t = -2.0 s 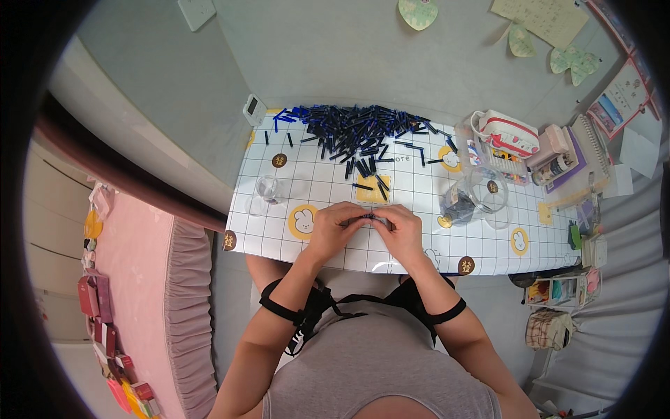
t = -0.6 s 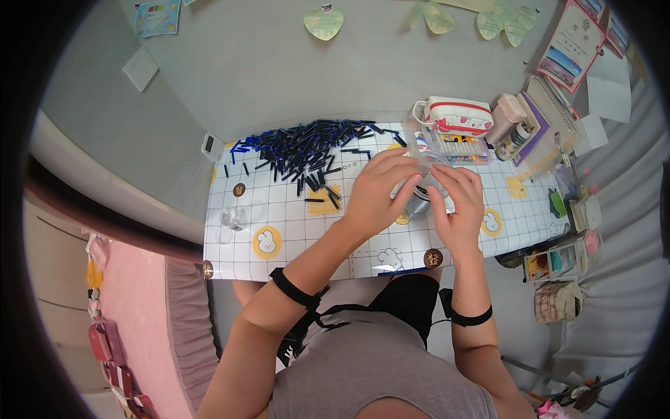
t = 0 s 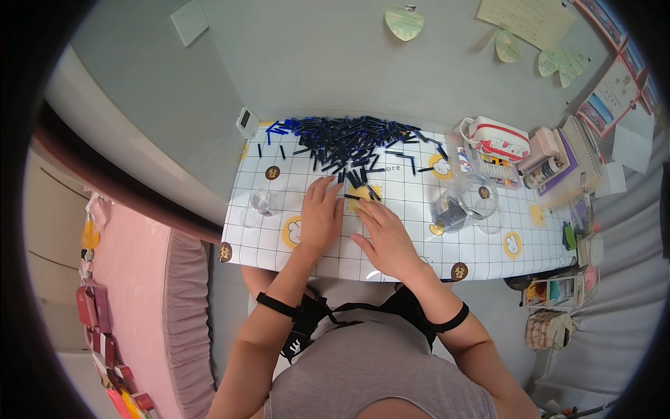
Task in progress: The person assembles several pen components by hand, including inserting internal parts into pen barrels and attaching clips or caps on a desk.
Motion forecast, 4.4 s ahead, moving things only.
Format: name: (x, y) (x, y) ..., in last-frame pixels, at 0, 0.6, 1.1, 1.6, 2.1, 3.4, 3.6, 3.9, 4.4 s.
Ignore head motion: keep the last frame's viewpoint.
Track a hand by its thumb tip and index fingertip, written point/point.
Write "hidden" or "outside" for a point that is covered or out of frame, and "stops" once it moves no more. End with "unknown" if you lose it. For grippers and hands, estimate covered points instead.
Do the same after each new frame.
bunch of dark ink cartridges: hidden hidden (357, 191) (371, 202) (372, 195) (389, 188) (387, 189) (383, 195) (375, 189)
left hand: (339, 201)/(341, 186) (345, 208)/(345, 195) (345, 204)/(344, 188) (350, 207)/(349, 202) (346, 200)/(347, 197) (342, 197)/(344, 191) (340, 196)/(341, 190) (336, 211)/(332, 211) (349, 207)/(339, 208)
right hand: (357, 236)/(362, 210) (364, 199)/(370, 178) (364, 202)/(359, 188) (367, 208)/(367, 198) (373, 198)/(374, 192) (383, 192)/(385, 184) (380, 193)/(386, 189) (377, 197)/(382, 194) (376, 194)/(375, 188)

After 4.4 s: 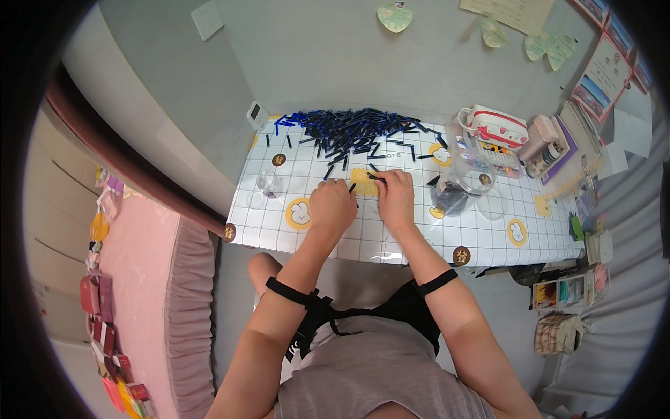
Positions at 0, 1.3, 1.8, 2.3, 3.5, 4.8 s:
bunch of dark ink cartridges: (377, 177) (367, 184) (370, 186) (368, 185) (367, 188) (478, 175)
left hand: (351, 195)/(342, 196) (363, 189)/(362, 182) (363, 189)/(367, 183) (362, 189)/(361, 185) (365, 193)/(361, 185) (468, 179)/(472, 165)
right hand: (378, 182)/(377, 176) (368, 189)/(374, 181) (369, 192)/(372, 182) (367, 190)/(370, 180) (367, 193)/(370, 186) (478, 182)/(482, 166)

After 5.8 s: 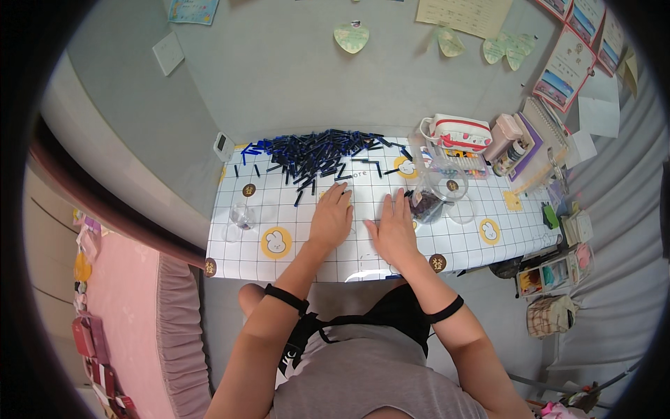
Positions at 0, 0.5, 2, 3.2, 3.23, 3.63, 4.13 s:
left hand: (350, 208)/(350, 193) (341, 211)/(353, 192) (338, 214)/(337, 207) (321, 206)/(316, 203) (320, 206)/(316, 203) (338, 208)/(336, 203) (341, 225)/(340, 218)
right hand: (368, 221)/(390, 198) (360, 212)/(370, 186) (371, 205)/(366, 200) (343, 213)/(341, 208) (344, 212)/(342, 207) (343, 206)/(345, 201) (347, 226)/(351, 216)

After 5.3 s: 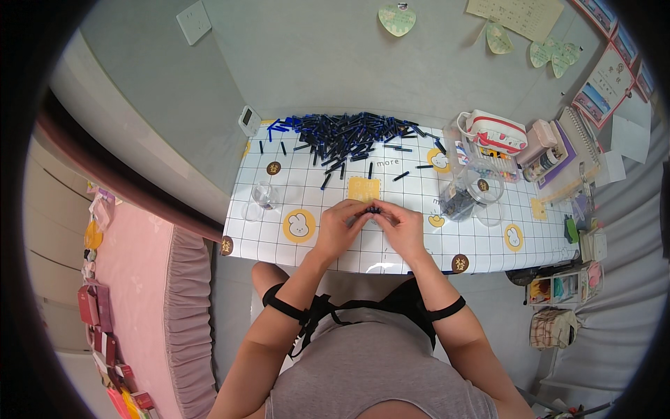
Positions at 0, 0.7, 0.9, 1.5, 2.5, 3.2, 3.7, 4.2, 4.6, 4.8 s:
bunch of dark ink cartridges: (373, 211) (374, 213) (412, 209) (491, 176) hidden hidden hidden hidden hidden hidden
left hand: (369, 216)/(369, 205) (369, 218)/(370, 209) (403, 214)/(405, 204) (485, 179)/(491, 168) (442, 174)/(447, 165) (329, 198)/(322, 174) (333, 199)/(331, 181) (336, 200)/(335, 184) (346, 184)/(340, 178) (354, 172)/(345, 173)
right hand: (374, 215)/(375, 201) (375, 217)/(379, 207) (410, 215)/(416, 204) (494, 183)/(499, 169) (479, 184)/(480, 174) (412, 184)/(416, 161) (418, 172)/(417, 170) (402, 181)/(398, 175) (398, 180)/(395, 174) (396, 181)/(394, 175)

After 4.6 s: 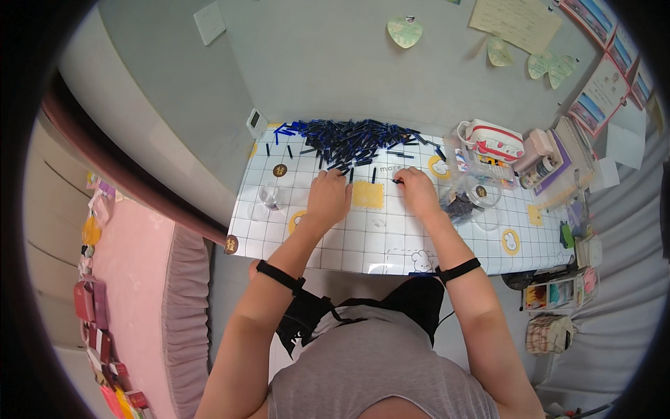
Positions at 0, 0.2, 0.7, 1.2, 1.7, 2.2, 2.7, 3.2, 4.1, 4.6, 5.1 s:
bunch of dark ink cartridges: (398, 181) (397, 181) (389, 209) (368, 210) (365, 221) (365, 221) (366, 221) (368, 221) (363, 220) (370, 222) (446, 203)
left hand: (349, 188)/(343, 183) (357, 177)/(348, 178) (350, 203)/(350, 200) (357, 216)/(354, 210) (361, 226)/(358, 218) (361, 226)/(363, 216) (361, 227)/(363, 217) (363, 226)/(364, 217) (359, 224)/(360, 217) (365, 225)/(368, 218) (443, 207)/(450, 196)
right hand: (399, 186)/(397, 180) (398, 187)/(395, 181) (393, 214)/(390, 209) (374, 218)/(373, 208) (369, 226)/(370, 217) (369, 227)/(370, 217) (369, 227)/(370, 216) (368, 226)/(368, 215) (365, 225)/(367, 215) (372, 227)/(375, 219) (446, 213)/(450, 201)

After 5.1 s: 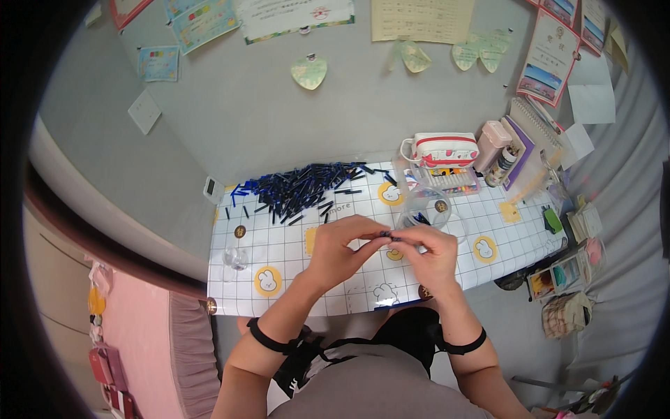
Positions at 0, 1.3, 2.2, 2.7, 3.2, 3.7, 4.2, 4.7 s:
left hand: (384, 241)/(388, 229) (368, 207)/(368, 195) (327, 223)/(325, 203) (323, 228)/(316, 203) (329, 227)/(315, 204) (330, 227)/(311, 203) (337, 266)/(317, 237) (324, 269)/(322, 258)
right hand: (392, 245)/(393, 232) (398, 234)/(396, 221) (357, 178)/(370, 164) (355, 180)/(368, 167) (363, 177)/(375, 164) (338, 206)/(351, 190) (340, 260)/(338, 234) (344, 270)/(340, 256)

